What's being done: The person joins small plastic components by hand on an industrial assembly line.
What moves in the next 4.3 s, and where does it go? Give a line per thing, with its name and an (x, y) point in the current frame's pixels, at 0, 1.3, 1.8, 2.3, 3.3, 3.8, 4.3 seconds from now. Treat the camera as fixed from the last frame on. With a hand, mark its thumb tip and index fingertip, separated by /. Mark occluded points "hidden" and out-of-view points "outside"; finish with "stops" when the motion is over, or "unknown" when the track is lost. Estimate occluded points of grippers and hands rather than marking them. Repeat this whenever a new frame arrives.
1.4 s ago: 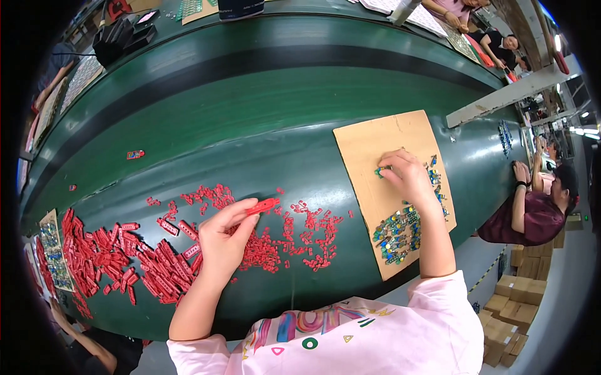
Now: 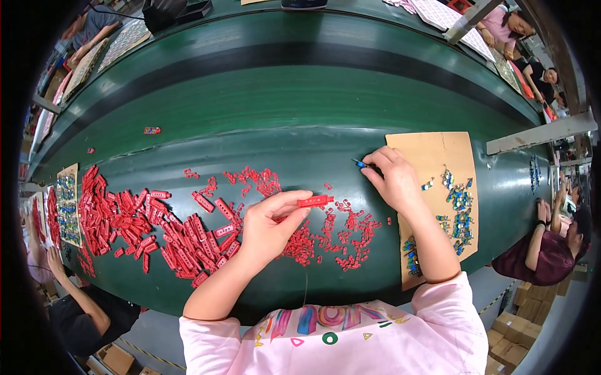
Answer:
red plastic housing: (314, 201) (305, 199) (308, 197) (299, 198) (308, 199) (306, 200) (320, 202)
small green and blue circuit board: (362, 164) (307, 199) (311, 195) (312, 198) (324, 198) (309, 200) (320, 203)
left hand: (305, 214)/(308, 193) (301, 204)/(307, 190) (302, 200)/(307, 184) (310, 205)/(313, 185) (310, 213)/(311, 190) (314, 215)/(317, 193) (307, 209)/(312, 193)
right hand: (368, 167)/(371, 163) (328, 204)/(320, 193) (327, 198)/(322, 187) (341, 203)/(341, 192) (345, 206)/(343, 197) (338, 206)/(334, 194) (332, 208)/(326, 196)

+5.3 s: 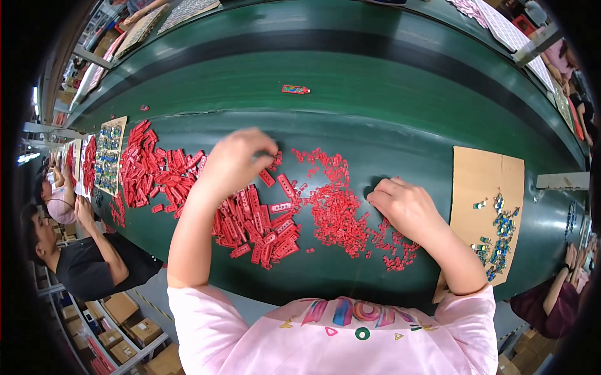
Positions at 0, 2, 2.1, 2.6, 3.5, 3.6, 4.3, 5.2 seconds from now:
red plastic housing: (266, 176) (395, 197) (398, 198) (390, 194) (398, 200) (398, 200) (407, 201) (283, 92)
small green and blue circuit board: (480, 204) (480, 204) (480, 204) (482, 203) (396, 202) (395, 203) (400, 203) (282, 91)
left hand: (266, 154)/(269, 149) (369, 208)/(375, 191) (368, 208)/(376, 192) (360, 206)/(366, 187) (371, 211)/(380, 191) (371, 213)/(382, 194) (366, 208)/(377, 198) (283, 122)/(281, 113)
right hand: (378, 200)/(374, 195) (391, 204)/(391, 200) (394, 204)/(394, 199) (466, 199)/(469, 188) (398, 214)/(397, 202) (398, 212)/(398, 201) (390, 214)/(388, 200) (399, 183)/(396, 174)

